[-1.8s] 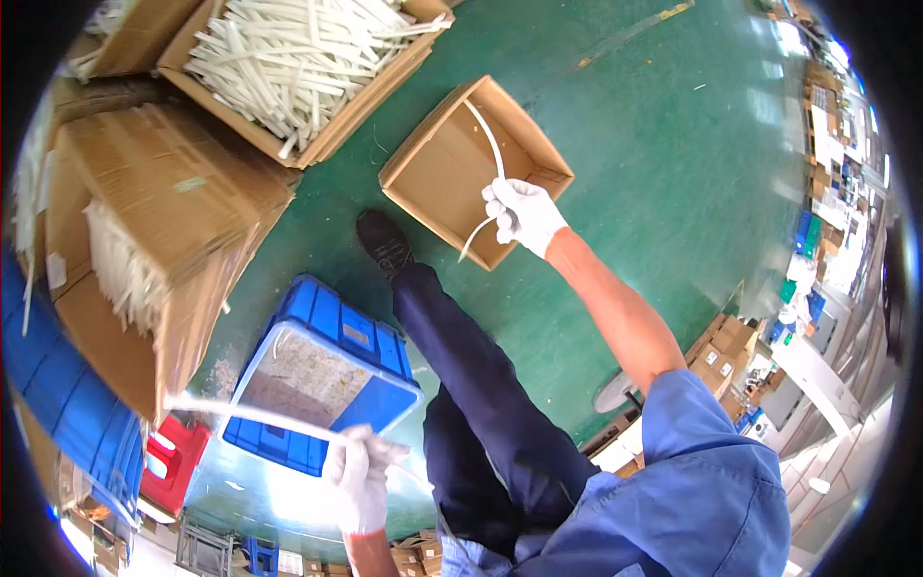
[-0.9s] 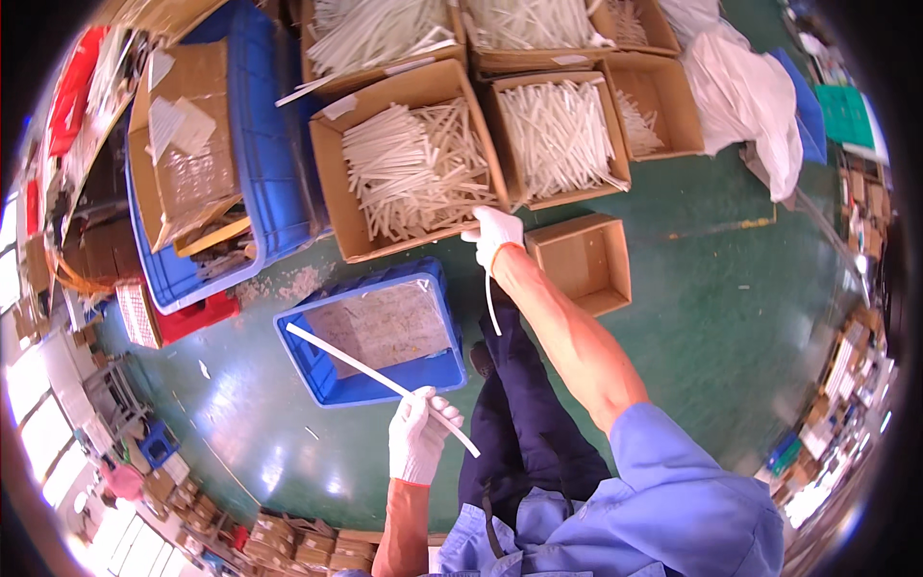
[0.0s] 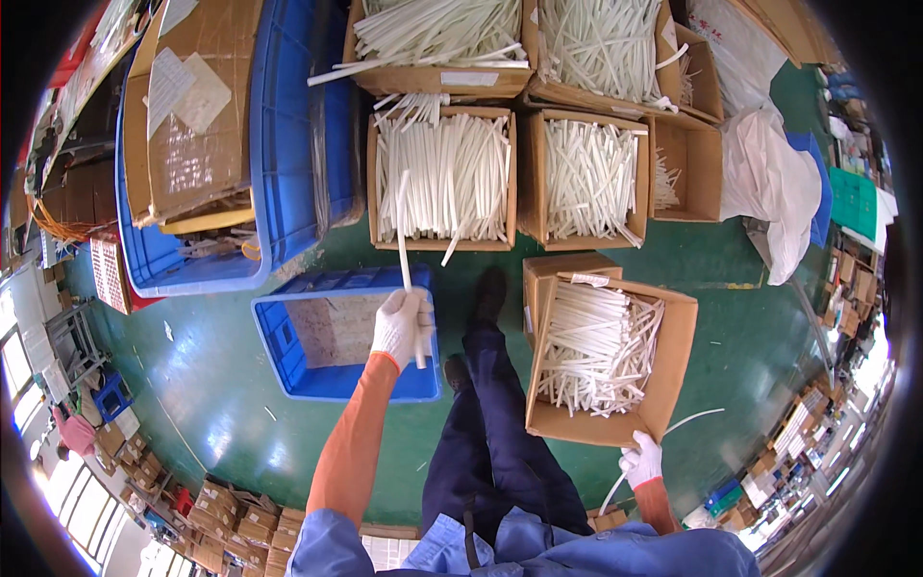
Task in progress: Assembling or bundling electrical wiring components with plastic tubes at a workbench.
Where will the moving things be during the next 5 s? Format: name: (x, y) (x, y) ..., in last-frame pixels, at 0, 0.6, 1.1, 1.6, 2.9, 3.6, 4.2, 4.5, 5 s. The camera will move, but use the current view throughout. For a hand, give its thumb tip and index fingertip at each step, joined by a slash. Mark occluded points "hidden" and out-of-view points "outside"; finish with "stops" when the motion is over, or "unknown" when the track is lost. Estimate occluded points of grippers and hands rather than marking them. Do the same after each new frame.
cardboard box partly filled with short white tubes: (609, 361) (626, 301) (633, 334) (650, 370) (638, 375) (640, 381) (617, 383) (613, 388) (607, 385)
cardboard box full of aligned white tubes: (441, 179) (447, 187) (441, 198) (483, 283) (607, 195) stops
small bunch of white plastic tubes: (407, 274) (402, 241) (389, 262) (399, 362) (465, 224) (432, 235) (429, 179) (433, 192) (434, 178)
white plastic tube: (645, 447) (655, 416) (654, 437) (663, 475) hidden hidden hidden hidden hidden
left hand: (414, 294)/(422, 297) (412, 247)/(416, 260) (414, 271)/(407, 284) (440, 371)/(437, 384) (470, 220)/(481, 222) (440, 238)/(441, 239) (444, 191)/(436, 192) (450, 208)/(454, 209) (457, 199)/(457, 198)
right hand: (638, 429)/(637, 430) (640, 391)/(639, 399) (643, 424)/(643, 430) (654, 459)/(650, 468) (642, 464)/(635, 471) (635, 470)/(629, 478) (614, 475)/(607, 481) (609, 484)/(600, 493) (608, 480)/(599, 488)

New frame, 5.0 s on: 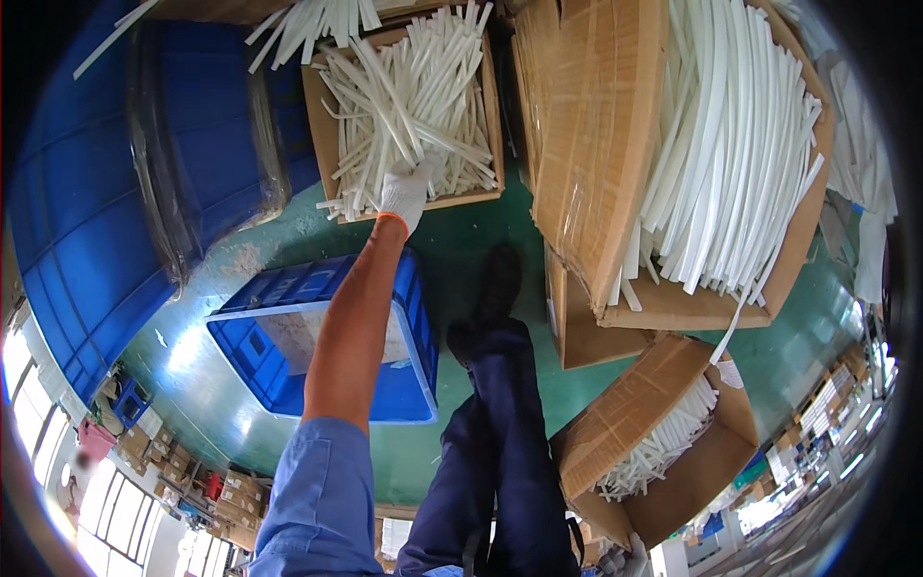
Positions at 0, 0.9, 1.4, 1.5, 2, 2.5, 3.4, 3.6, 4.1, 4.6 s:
cardboard box partly filled with short white tubes: (656, 440) (673, 481) (675, 479) (672, 478) (696, 463) (393, 307) (254, 291) stops
cardboard box full of aligned white tubes: (689, 162) (695, 140) (517, 238) (435, 266) (386, 150) (363, 87) (357, 188) (357, 188) (357, 188) hidden
small bunch of white plastic tubes: (397, 133) (567, 38) (276, 232) (221, 283) (253, 180) (269, 182) (241, 464) (215, 509) (178, 545) (105, 456)
white plastic tube: hidden (656, 555) (653, 550) (652, 549) (702, 542) (630, 436) (352, 512) (203, 490) (130, 501) (94, 392)
left hand: (435, 161)/(437, 159) (612, 139)/(566, 121) (340, 312)/(345, 290) (280, 353)/(287, 330) (288, 219)/(291, 213) (287, 239)/(287, 225) (256, 497)/(281, 500) (245, 549)/(262, 553) (196, 562)/(199, 562) (106, 457)/(102, 452)
right hand: (637, 538)/(625, 550) (630, 548)/(617, 567) (633, 540)/(620, 549) (636, 538)/(623, 546) (676, 534)/(668, 538) (578, 438)/(576, 432) (327, 504)/(321, 484) (210, 501)/(212, 489) (127, 493)/(129, 491) (107, 411)/(108, 404)

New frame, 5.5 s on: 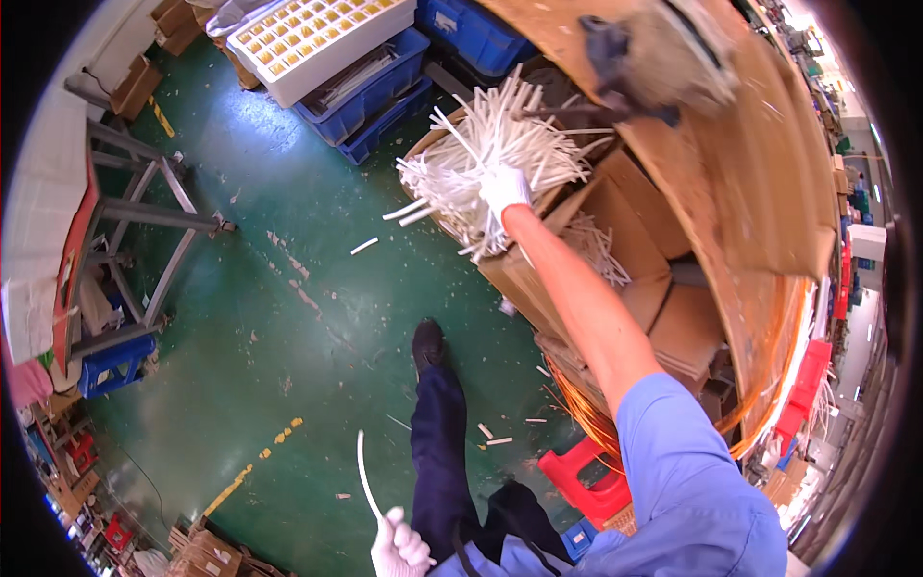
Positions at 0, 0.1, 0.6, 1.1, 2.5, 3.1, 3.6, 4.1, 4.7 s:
small bunch of white plastic tubes: (376, 512) (361, 505) (380, 379) (638, 491) (757, 529) (770, 529) (812, 487) (816, 485) (804, 478)
white plastic tube: (505, 209) (491, 204) (497, 240) (693, 485) (742, 543) (766, 533) (802, 498) (809, 494) hidden
left hand: (383, 522)/(403, 515) (364, 518)/(385, 510) (379, 410)/(416, 410) (639, 524)/(641, 508) (747, 543)/(737, 547) (762, 538)/(758, 541) (804, 502)/(804, 501) (812, 492)/(812, 495) (837, 457)/(832, 460)
right hand: (487, 181)/(486, 187) (467, 160)/(468, 164) (458, 278)/(457, 270) (665, 496)/(652, 485) (757, 539)/(754, 521) (771, 538)/(762, 528) (773, 528)/(778, 515) (783, 526)/(786, 515) (743, 536)/(742, 534)

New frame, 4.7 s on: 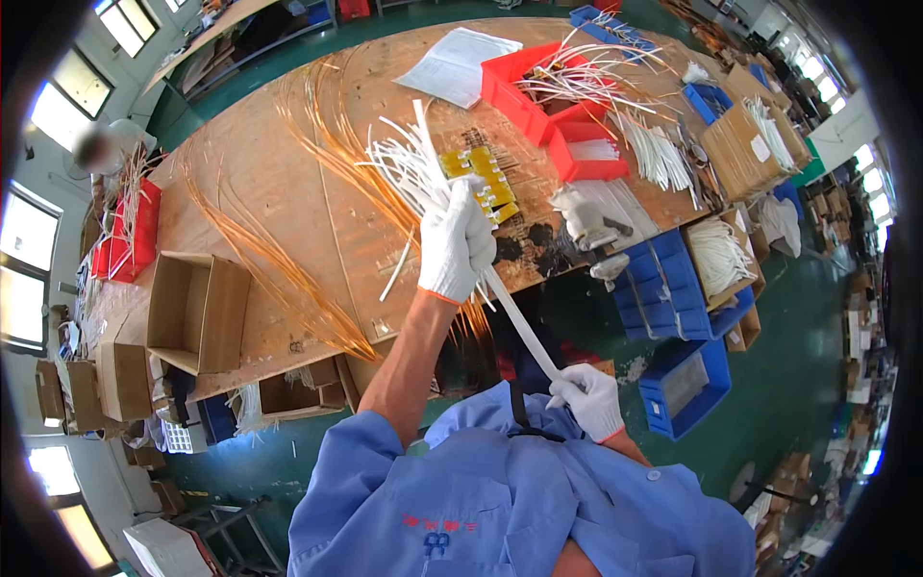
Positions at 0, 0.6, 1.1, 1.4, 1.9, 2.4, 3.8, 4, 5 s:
small bunch of white plastic tubes: (483, 267) (605, 182) (652, 158) (677, 134) (677, 120) (673, 117) (393, 375) (363, 429) (275, 496)
black-handled scissors: hidden (708, 190) (708, 190) (708, 190) (708, 190) (708, 190) (458, 271) (404, 259) hidden
left hand: (458, 181)/(476, 183) (607, 126)/(622, 133) (663, 120)/(673, 127) (667, 116)/(677, 126) (661, 97)/(678, 114) (653, 86)/(672, 100) (348, 333)/(358, 331) (319, 401)/(329, 397) (266, 489)/(270, 483)
right hand: (558, 382)/(557, 380) (621, 314)/(617, 314) (676, 247)/(669, 249) (702, 202)/(700, 203) (710, 214)/(710, 195) (721, 210)/(718, 190) (460, 287)/(470, 275) (398, 273)/(419, 259) (252, 374)/(252, 368)

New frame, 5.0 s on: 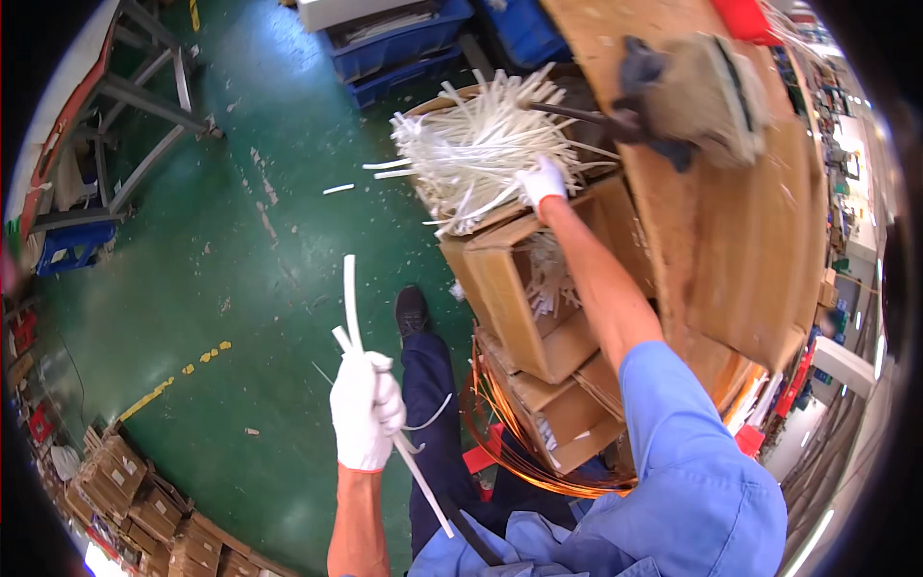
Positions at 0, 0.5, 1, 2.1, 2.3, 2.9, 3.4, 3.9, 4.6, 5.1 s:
small bunch of white plastic tubes: (375, 404) (399, 324) (586, 500) (676, 552) (675, 549) (639, 550) (615, 561) (637, 576) (620, 568) (382, 529)
white plastic tube: hidden (454, 268) (576, 537) hidden hidden hidden outside (641, 574) (628, 561) (437, 471)
left hand: (363, 356)/(387, 362) (402, 282)/(421, 284) (604, 458)/(619, 423) (790, 457)/(756, 497) (770, 460)/(742, 506) unknown
right hand: (525, 170)/(527, 163) (482, 279)/(479, 292) (646, 440)/(614, 414) outside outside/(659, 574) (660, 487)/(611, 517) (621, 527)/(596, 516) (699, 542)/(696, 515) (681, 527)/(668, 515) (559, 348)/(550, 351)

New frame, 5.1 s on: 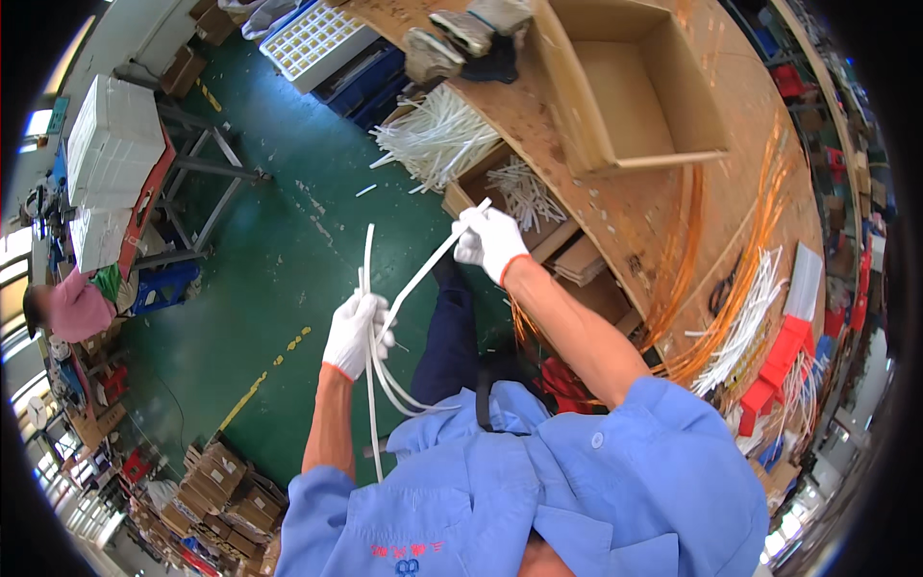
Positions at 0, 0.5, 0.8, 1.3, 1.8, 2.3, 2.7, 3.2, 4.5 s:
small bunch of white plastic tubes: (369, 339) (327, 278) (365, 261) (473, 370) (546, 445) (452, 365) (354, 262) (559, 324) (648, 517)
white plastic tube: (401, 296) (473, 144) hidden hidden hidden hidden hidden hidden hidden
white plastic tube: hidden hidden hidden (509, 348) (597, 430) (592, 372) (594, 413) (613, 411) (651, 524)
left hand: (372, 298)/(381, 305) (327, 242)/(341, 251) (377, 224)/(391, 237) (484, 374)/(487, 372) (572, 445)/(561, 440) (460, 367)/(453, 373) (372, 237)/(372, 244) (576, 312)/(573, 323) (634, 491)/(625, 488)
right hand: (468, 211)/(465, 215) (491, 124)/(484, 133) (397, 188)/(386, 190) (558, 304)/(551, 290) (652, 417)/(649, 405) (659, 376)/(654, 369) (622, 405)/(614, 399) (656, 402)/(641, 389) (661, 520)/(660, 514)

